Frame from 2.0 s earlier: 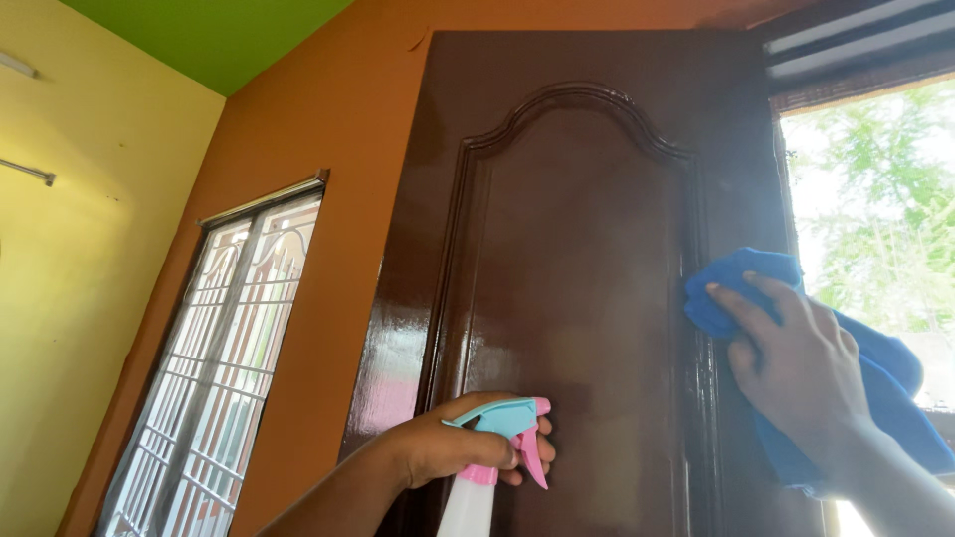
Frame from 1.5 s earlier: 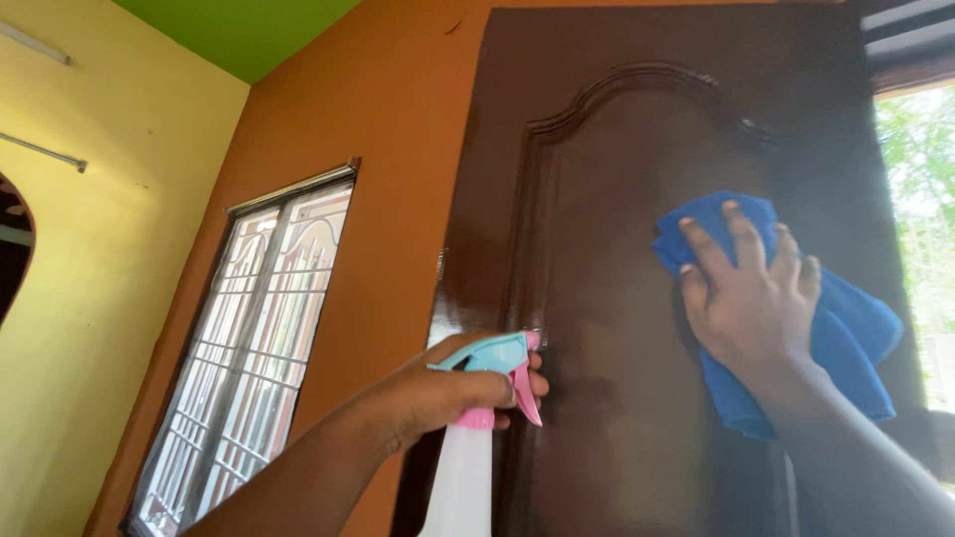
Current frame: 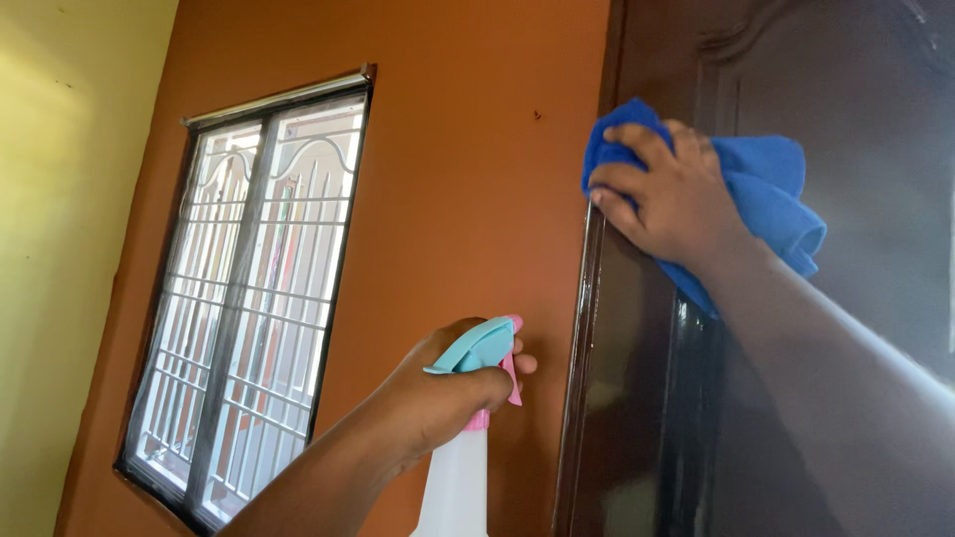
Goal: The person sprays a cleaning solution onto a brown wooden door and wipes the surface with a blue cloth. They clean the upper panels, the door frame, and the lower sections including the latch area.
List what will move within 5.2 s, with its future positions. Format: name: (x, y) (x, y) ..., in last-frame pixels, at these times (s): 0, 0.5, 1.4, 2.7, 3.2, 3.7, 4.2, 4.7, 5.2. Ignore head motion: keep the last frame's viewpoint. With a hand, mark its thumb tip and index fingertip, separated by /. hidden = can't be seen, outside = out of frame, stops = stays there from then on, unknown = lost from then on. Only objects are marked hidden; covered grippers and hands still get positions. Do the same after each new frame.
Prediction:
white spray bottle with teal and pink trigger: (463, 440) (454, 472) (450, 498) outside outside outside outside (548, 535) (586, 478)
blue cloth: (713, 197) (694, 307) (673, 278) (649, 359) (630, 478) (651, 347) (693, 527) (748, 285) (737, 457)
left hand: (496, 390)/(517, 335) (495, 398)/(515, 338) (496, 437)/(514, 380) (478, 490)/(497, 441) (482, 496)/(491, 458) (464, 485)/(481, 436) (525, 481)/(534, 426) (586, 489)/(592, 432) (629, 426)/(619, 368)
right hand: (598, 201)/(598, 181) (588, 306)/(595, 293) (572, 281)/(574, 268) (547, 345)/(545, 332) (524, 509)/(524, 487) (554, 348)/(552, 323) outside/(590, 515) (648, 274)/(641, 253) (638, 479)/(621, 435)

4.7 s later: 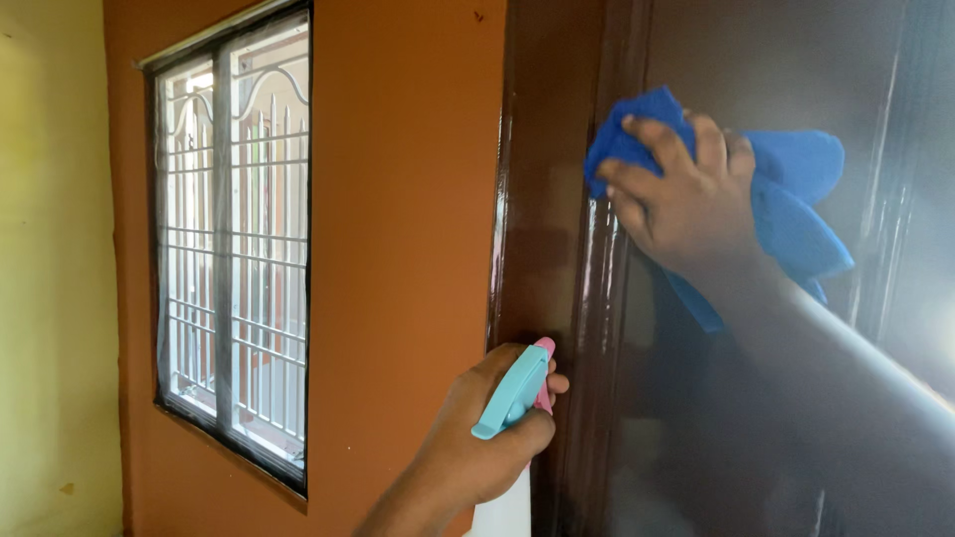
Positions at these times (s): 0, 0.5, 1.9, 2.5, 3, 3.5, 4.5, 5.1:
white spray bottle with teal and pink trigger: (506, 459) (538, 408) (643, 413) (575, 402) (494, 426) (430, 532) outside outside
blue cloth: (719, 197) (702, 370) (816, 293) (889, 314) (708, 239) (687, 436) (579, 436) outside
left hand: (540, 418)/(551, 362) (578, 358)/(576, 298) (688, 361)/(683, 306) (625, 342)/(613, 277) (535, 381)/(534, 327) (467, 472)/(472, 424) outside/(425, 505) outside/(475, 531)
right hand: (614, 194)/(606, 171) (606, 396)/(589, 358) (707, 256)/(712, 209) (797, 276)/(794, 234) (612, 213)/(607, 166) (593, 437)/(565, 397) (476, 454)/(477, 424) outside

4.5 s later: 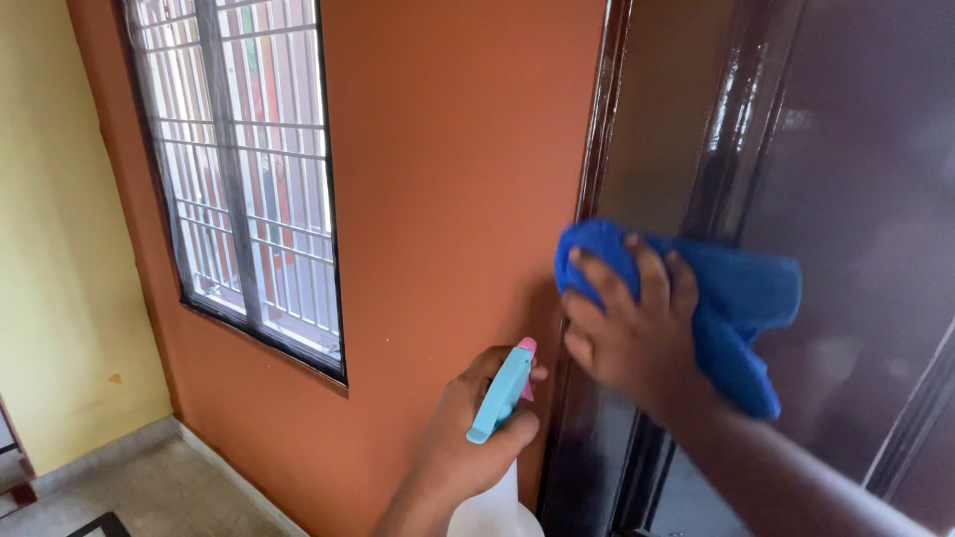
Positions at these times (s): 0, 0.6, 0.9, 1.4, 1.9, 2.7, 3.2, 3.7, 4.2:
white spray bottle with teal and pink trigger: (495, 459) (545, 499) (540, 500) (509, 512) (505, 517) outside outside outside outside
blue cloth: (686, 303) (687, 464) (696, 371) (681, 329) (657, 422) (672, 412) (705, 466) (724, 444) (773, 501)
left hand: (522, 418)/(531, 371) (585, 442)/(583, 390) (576, 443)/(570, 391) (534, 460)/(539, 421) (530, 466)/(527, 415) (530, 485)/(533, 428) (540, 495)/(548, 443) (563, 508)/(566, 443) (634, 536)/(630, 468)
right hand: (573, 325)/(576, 297) (605, 496)/(585, 477) (615, 384)/(589, 358) (577, 348)/(570, 317) (574, 439)/(559, 411) (580, 411)/(574, 388) (641, 450)/(628, 421) (650, 419)/(644, 387) (708, 471)/(707, 443)

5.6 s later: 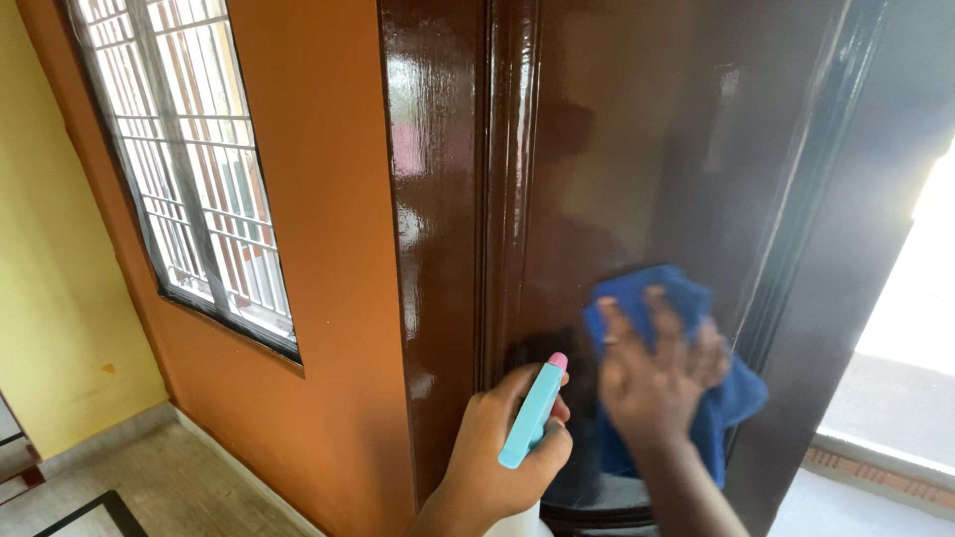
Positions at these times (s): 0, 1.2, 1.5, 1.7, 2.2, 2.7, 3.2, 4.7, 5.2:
white spray bottle with teal and pink trigger: (522, 465) (561, 515) (530, 477) (514, 466) (502, 425) (566, 440) (676, 471) outside outside
blue cloth: (671, 370) (594, 456) (753, 332) (723, 276) (687, 271) (867, 153) (793, 416) (869, 232) (822, 377)
left hand: (558, 428)/(562, 381) outside/(610, 489) (557, 496)/(583, 437) (546, 468)/(561, 400) (516, 433)/(529, 368) (587, 457)/(595, 388) (695, 483)/(705, 424) (706, 523)/(708, 470) (719, 529)/(717, 486)
right hand: (618, 345)/(611, 308) (558, 399)/(553, 388) (785, 293)/(803, 263) (704, 222)/(720, 186) (622, 245)/(602, 209) (834, 115)/(833, 73) (728, 398)/(729, 365) (807, 197)/(823, 134) (779, 364)/(787, 332)

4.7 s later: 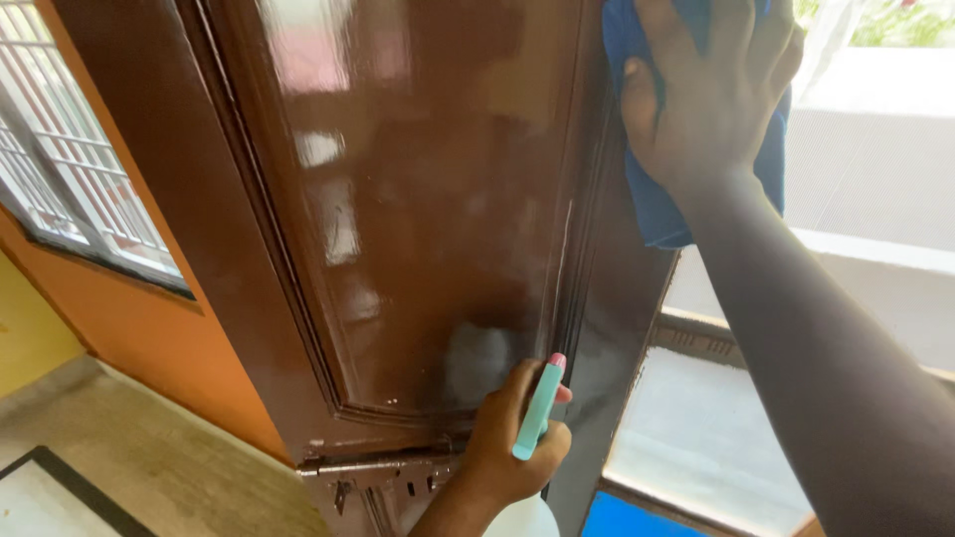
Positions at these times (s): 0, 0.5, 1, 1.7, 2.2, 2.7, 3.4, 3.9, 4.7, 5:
white spray bottle with teal and pink trigger: (528, 462) (541, 475) (560, 498) (522, 512) outside outside outside outside outside outside
blue cloth: (698, 112) (671, 273) (651, 422) (655, 238) (606, 393) (604, 450) (614, 373) (572, 475) (422, 511) (384, 521)
left hand: (551, 425)/(557, 375) (563, 428)/(567, 389) (587, 450)/(582, 389) (545, 459)/(543, 401) (510, 495)/(516, 436) (490, 512)/(499, 452) outside/(475, 489) outside/(447, 504) outside/(284, 481) (204, 531)/(232, 472)
right hand: (642, 76)/outside (635, 265)/(642, 231) (597, 434)/(582, 418) (601, 219)/(598, 178) (560, 380)/(562, 351) (574, 441)/(550, 413) (571, 360)/(573, 327) (557, 469)/(557, 415) (440, 457)/(480, 426) (403, 460)/(443, 424)

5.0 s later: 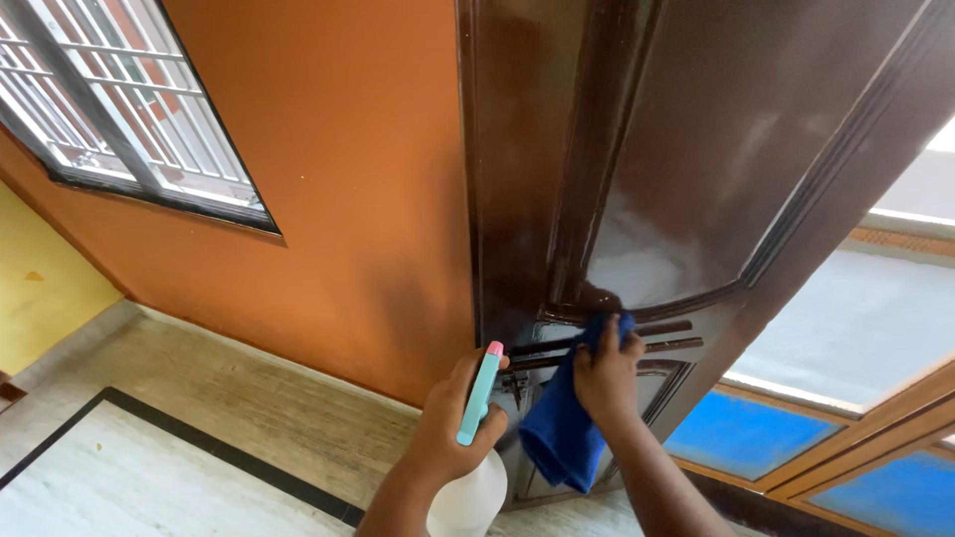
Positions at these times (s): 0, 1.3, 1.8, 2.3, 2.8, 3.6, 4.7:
white spray bottle with teal and pink trigger: (472, 450) (474, 452) (534, 442) (679, 414) (653, 408) (617, 420) (568, 338)
blue cloth: (576, 400) (615, 347) (736, 366) (762, 366) (771, 239) (675, 307) (754, 83)
left hand: (495, 409)/(500, 358) (499, 408)/(498, 360) (561, 400)/(566, 353) (705, 372)/(710, 324) (674, 363)/(664, 307) (627, 365)/(613, 303) (596, 283)/(581, 225)
right hand: (583, 347)/(619, 311) (581, 349)/(545, 322) (704, 348)/(695, 307) (749, 346)/(754, 304) (757, 209)/(803, 164) (618, 317)/(607, 296) (660, 73)/outside

